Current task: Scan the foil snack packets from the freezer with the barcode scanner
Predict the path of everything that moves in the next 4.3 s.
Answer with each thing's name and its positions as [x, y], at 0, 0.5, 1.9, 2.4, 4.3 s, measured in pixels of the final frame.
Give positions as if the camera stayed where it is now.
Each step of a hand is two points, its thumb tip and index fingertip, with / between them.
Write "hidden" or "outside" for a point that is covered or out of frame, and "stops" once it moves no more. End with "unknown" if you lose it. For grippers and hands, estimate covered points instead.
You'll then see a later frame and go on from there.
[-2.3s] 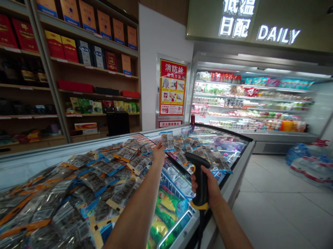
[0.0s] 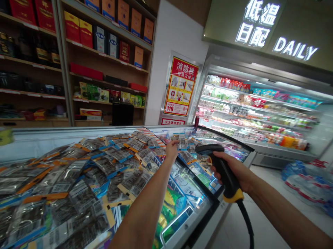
black and yellow barcode scanner: [223, 169] [224, 169] [217, 166] [198, 166] [205, 176]
blue-edged foil snack packet: [179, 141] [182, 141] [192, 152] hidden hidden
foil snack packet: hidden hidden hidden [161, 154] [169, 141]
left hand: [179, 144]/[179, 141] [182, 151]/[184, 142] [188, 157]/[190, 145] [167, 153]/[168, 152] [169, 148]/[169, 142]
right hand: [213, 154]/[211, 161] [215, 153]/[212, 160] [215, 155]/[213, 159] [200, 157]/[196, 160] [202, 161]/[198, 167]

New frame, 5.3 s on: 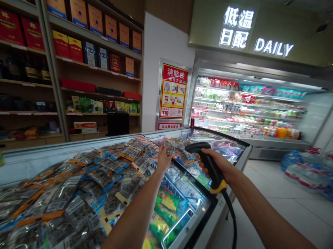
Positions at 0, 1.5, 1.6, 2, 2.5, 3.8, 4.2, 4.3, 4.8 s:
black and yellow barcode scanner: [210, 165] [204, 172] [200, 174] [205, 176] [206, 179] [226, 178] [221, 181] [219, 182] [220, 184]
cream-edged foil snack packet: hidden hidden hidden hidden hidden hidden [144, 219] [144, 219] [167, 188]
right hand: [201, 151]/[200, 158] [199, 159]/[198, 166] [196, 160]/[195, 167] [200, 162]/[199, 169] [200, 163]/[199, 170] [221, 163]/[217, 168] [215, 165]/[212, 171] [212, 165]/[210, 172] [213, 166]/[211, 174]

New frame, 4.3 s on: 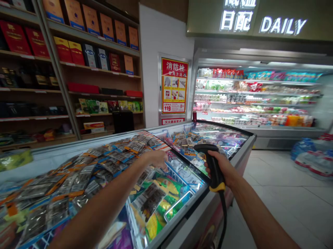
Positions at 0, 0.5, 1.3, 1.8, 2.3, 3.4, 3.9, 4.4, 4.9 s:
black and yellow barcode scanner: [213, 166] [214, 167] [211, 163] [211, 165] [212, 165] [210, 170] [211, 166] [221, 162] [229, 162]
cream-edged foil snack packet: [149, 200] [168, 174] [181, 141] [171, 161] [172, 166] [177, 144] [176, 143] [179, 140] [192, 145]
left hand: [166, 172]/[167, 165] [170, 170]/[171, 158] [181, 150]/[177, 138] [172, 143]/[169, 138] [175, 164]/[172, 157] [170, 147]/[173, 144] [170, 150]/[175, 143] [175, 146]/[178, 139] [190, 141]/[190, 137]
right hand: [208, 152]/[206, 158] [208, 153]/[206, 159] [205, 149]/[202, 154] [206, 151]/[203, 156] [207, 152]/[204, 158] [203, 155]/[200, 161] [203, 151]/[201, 158] [215, 149]/[213, 154] [224, 149]/[221, 154]

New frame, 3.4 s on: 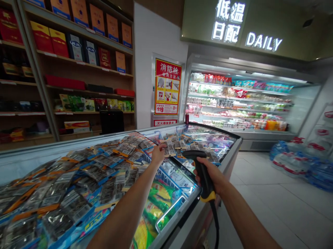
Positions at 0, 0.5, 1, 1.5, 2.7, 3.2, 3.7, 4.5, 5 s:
black and yellow barcode scanner: [203, 174] [204, 171] [213, 165] [221, 165] [201, 169] [204, 168] [208, 169] [204, 169] [215, 167]
cream-edged foil snack packet: [170, 147] [169, 146] [172, 143] [184, 148] hidden hidden hidden hidden hidden
foil snack packet: hidden hidden hidden hidden [145, 174] [164, 159] [165, 148] [167, 145] [173, 140]
left hand: [163, 150]/[166, 147] [162, 154]/[167, 146] [167, 149]/[170, 141] [183, 144]/[182, 139] [155, 166]/[159, 161] [165, 163]/[163, 149] [167, 150]/[164, 144] [168, 145]/[167, 142] [179, 141]/[175, 136]
right hand: [196, 159]/[193, 165] [197, 155]/[195, 162] [208, 152]/[206, 158] [216, 152]/[214, 157] [195, 156]/[193, 161] [198, 155]/[196, 160] [202, 155]/[199, 161] [197, 155]/[195, 161] [209, 153]/[207, 159]

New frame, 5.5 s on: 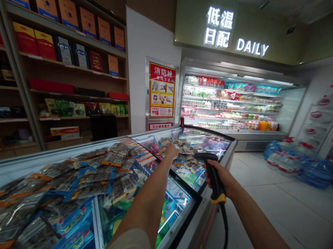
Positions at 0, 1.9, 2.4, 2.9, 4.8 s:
black and yellow barcode scanner: [213, 176] [195, 183] [196, 182] [194, 182] [213, 172]
left hand: [179, 149]/[175, 145] [154, 164]/[152, 158] unknown
right hand: [207, 161]/[204, 167] [188, 166]/[187, 173] [189, 164]/[187, 173] [187, 164]/[184, 172] [208, 160]/[207, 166]

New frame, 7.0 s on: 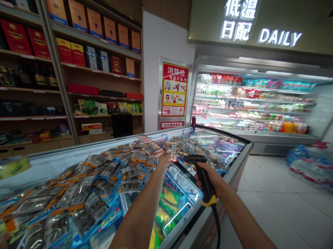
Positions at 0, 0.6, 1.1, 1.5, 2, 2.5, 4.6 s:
black and yellow barcode scanner: [203, 178] [212, 175] [229, 175] [232, 176] [213, 176] [211, 177] [222, 176]
right hand: [197, 164]/[196, 170] [207, 161]/[204, 167] [225, 162]/[222, 167] [227, 163]/[224, 168] [208, 163]/[207, 169] [206, 163]/[204, 169] [216, 162]/[213, 167]

